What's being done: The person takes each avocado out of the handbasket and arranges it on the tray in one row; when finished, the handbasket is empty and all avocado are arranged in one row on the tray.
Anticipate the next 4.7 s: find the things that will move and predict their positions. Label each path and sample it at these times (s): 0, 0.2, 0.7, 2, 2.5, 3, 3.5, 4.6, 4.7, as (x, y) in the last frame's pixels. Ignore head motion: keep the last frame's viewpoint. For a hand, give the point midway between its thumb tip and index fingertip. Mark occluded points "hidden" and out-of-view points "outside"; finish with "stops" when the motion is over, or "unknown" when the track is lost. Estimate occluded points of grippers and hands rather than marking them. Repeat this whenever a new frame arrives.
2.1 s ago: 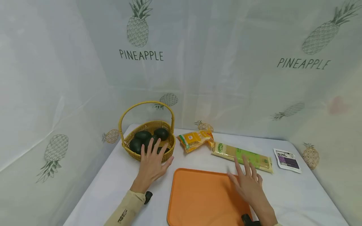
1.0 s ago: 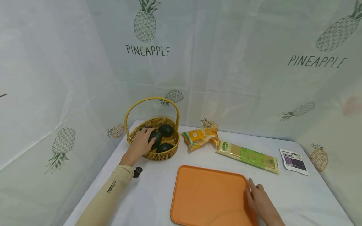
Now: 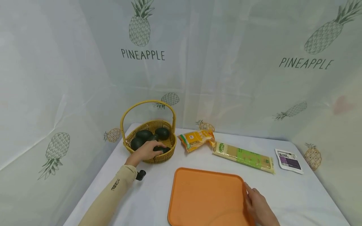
dark green avocado: (162, 150) (162, 150) (162, 149) (159, 143) (160, 141) (161, 146) (161, 155) (173, 168) (175, 169)
left hand: (164, 152) (164, 152) (165, 151) (161, 142) (161, 140) (163, 146) (164, 155) (177, 170) (178, 171)

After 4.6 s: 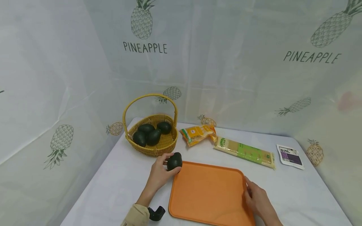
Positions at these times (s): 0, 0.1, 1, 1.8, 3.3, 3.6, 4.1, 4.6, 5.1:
dark green avocado: (174, 162) (176, 163) (178, 165) (181, 166) (187, 170) (184, 169) stops
left hand: (178, 164) (179, 165) (183, 169) (185, 169) (191, 174) (187, 173) (185, 170) (186, 170) (181, 159)

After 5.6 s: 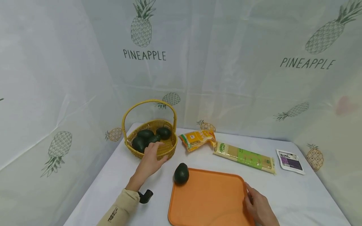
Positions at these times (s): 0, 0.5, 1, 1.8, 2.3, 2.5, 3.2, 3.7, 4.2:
left hand: (166, 152) (159, 140) (153, 142) (159, 147) (160, 149) (160, 149) (160, 148) (159, 145) (160, 144)

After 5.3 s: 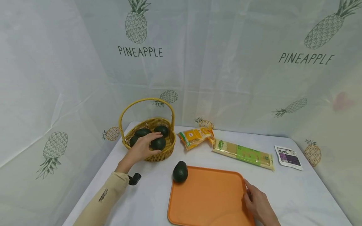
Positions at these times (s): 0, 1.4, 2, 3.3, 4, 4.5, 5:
dark green avocado: (158, 144) (172, 155) (179, 160) (193, 169) (195, 169) (197, 171) (196, 172)
left hand: (161, 145) (176, 158) (183, 163) (199, 174) (200, 177) (203, 180) (202, 181)

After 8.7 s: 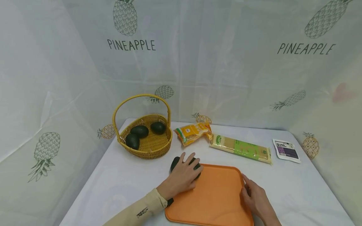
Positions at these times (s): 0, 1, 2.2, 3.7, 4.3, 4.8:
dark green avocado: (132, 142) (132, 142) (136, 143) (140, 142) stops
left hand: (200, 176) (204, 177) (141, 135) (142, 138) (142, 148) (145, 146)

